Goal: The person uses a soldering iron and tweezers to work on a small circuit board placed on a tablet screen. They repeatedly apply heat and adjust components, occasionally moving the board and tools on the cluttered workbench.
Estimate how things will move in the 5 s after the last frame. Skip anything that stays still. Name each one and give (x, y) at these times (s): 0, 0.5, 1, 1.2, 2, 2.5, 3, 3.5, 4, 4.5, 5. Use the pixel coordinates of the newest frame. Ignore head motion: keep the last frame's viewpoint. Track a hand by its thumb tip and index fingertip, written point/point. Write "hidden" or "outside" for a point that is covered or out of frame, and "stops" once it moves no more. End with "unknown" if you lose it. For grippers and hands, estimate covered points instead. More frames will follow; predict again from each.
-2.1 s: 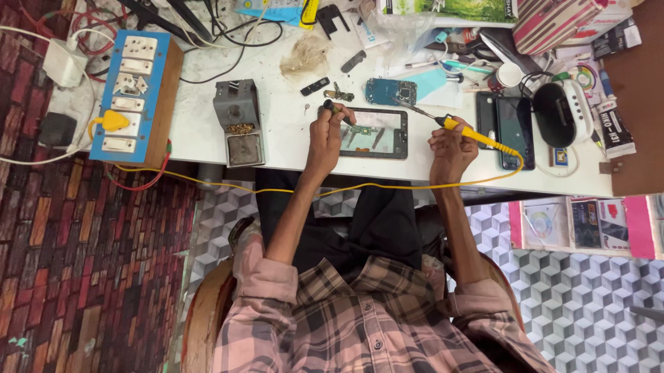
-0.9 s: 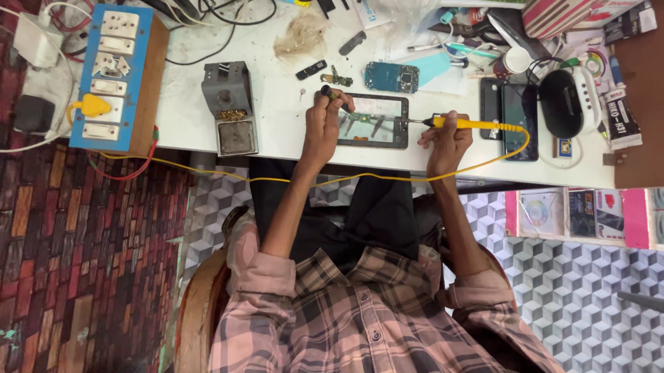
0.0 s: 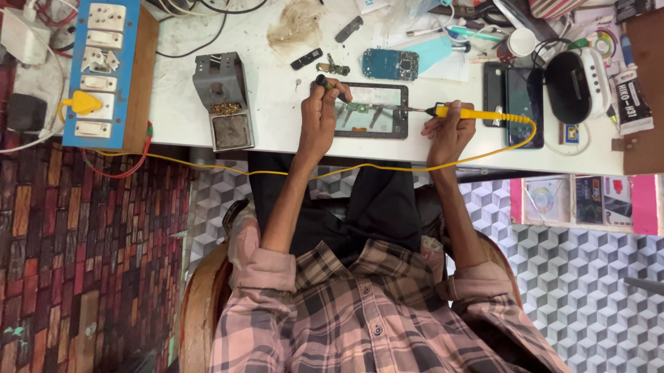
yellow soldering iron: (452, 112) (452, 114) (448, 118) (444, 117) (436, 107) (430, 98) (441, 118) (459, 123) (453, 128) stops
right hand: (460, 102)/(446, 109) (459, 103)/(445, 110) (453, 108)/(444, 113) (444, 103)/(440, 112) (420, 94)/(428, 106) (412, 85)/(420, 105) (442, 102)/(438, 112) (465, 112)/(454, 123) (459, 118)/(447, 125) stops

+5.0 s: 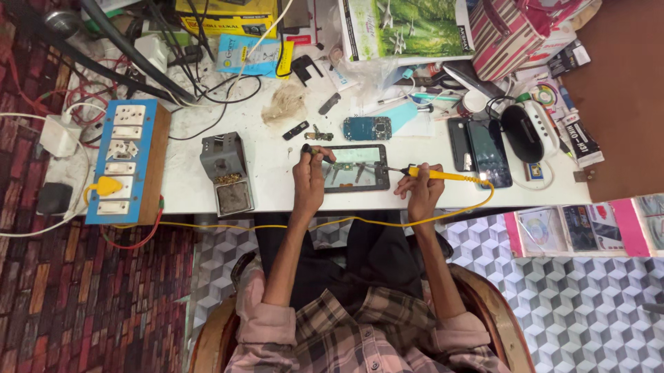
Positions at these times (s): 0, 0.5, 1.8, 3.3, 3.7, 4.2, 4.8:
yellow soldering iron: (423, 173) (424, 172) (402, 152) (433, 159) (425, 168) (421, 167) (420, 168)
right hand: (427, 164)/(420, 171) (427, 164)/(420, 172) (384, 141)/(397, 156) (432, 156)/(425, 153) (424, 162)/(419, 163) stops

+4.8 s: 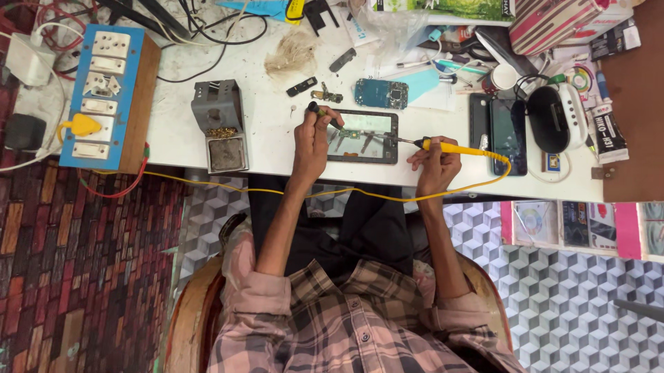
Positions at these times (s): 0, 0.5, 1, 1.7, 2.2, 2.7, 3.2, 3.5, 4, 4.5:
yellow soldering iron: (437, 146) (440, 146) (440, 143) (451, 143) (449, 140) (442, 140) stops
right hand: (438, 139)/(431, 142) (435, 138)/(433, 142) (432, 134)/(432, 139) (452, 137)/(445, 138) (456, 131)/(444, 136) (448, 131)/(436, 137) stops

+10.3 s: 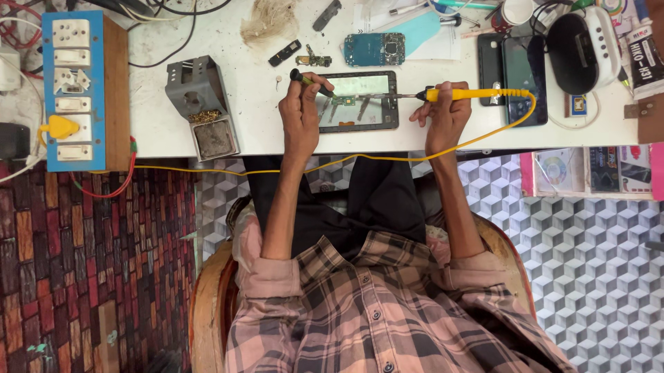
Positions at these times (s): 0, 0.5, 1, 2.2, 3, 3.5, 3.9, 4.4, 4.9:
left hand: (313, 82)/(324, 85) (313, 81)/(324, 84) (311, 80)/(324, 81) (303, 80)/(314, 76) (307, 81)/(315, 77) (316, 84)/(325, 80) stops

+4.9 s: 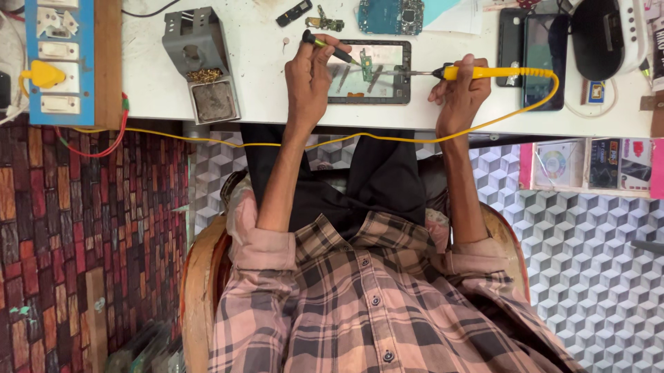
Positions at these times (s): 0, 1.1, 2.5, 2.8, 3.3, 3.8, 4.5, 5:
yellow soldering iron: (464, 73) (460, 73) (470, 72) (465, 72) (459, 73) (448, 71) (446, 47) (463, 74)
left hand: (328, 46)/(337, 46) (333, 43)/(343, 46) (332, 58)/(352, 47) (332, 50)/(350, 46) (333, 50)/(348, 46) (328, 57)/(347, 46) (332, 48)/(345, 50) (331, 48)/(342, 49)
right hand: (473, 58)/(459, 70) (466, 57)/(453, 70) (482, 55)/(464, 68) (475, 56)/(459, 70) (468, 59)/(455, 70) (439, 56)/(441, 69) (429, 30)/(431, 52) (474, 56)/(461, 77)

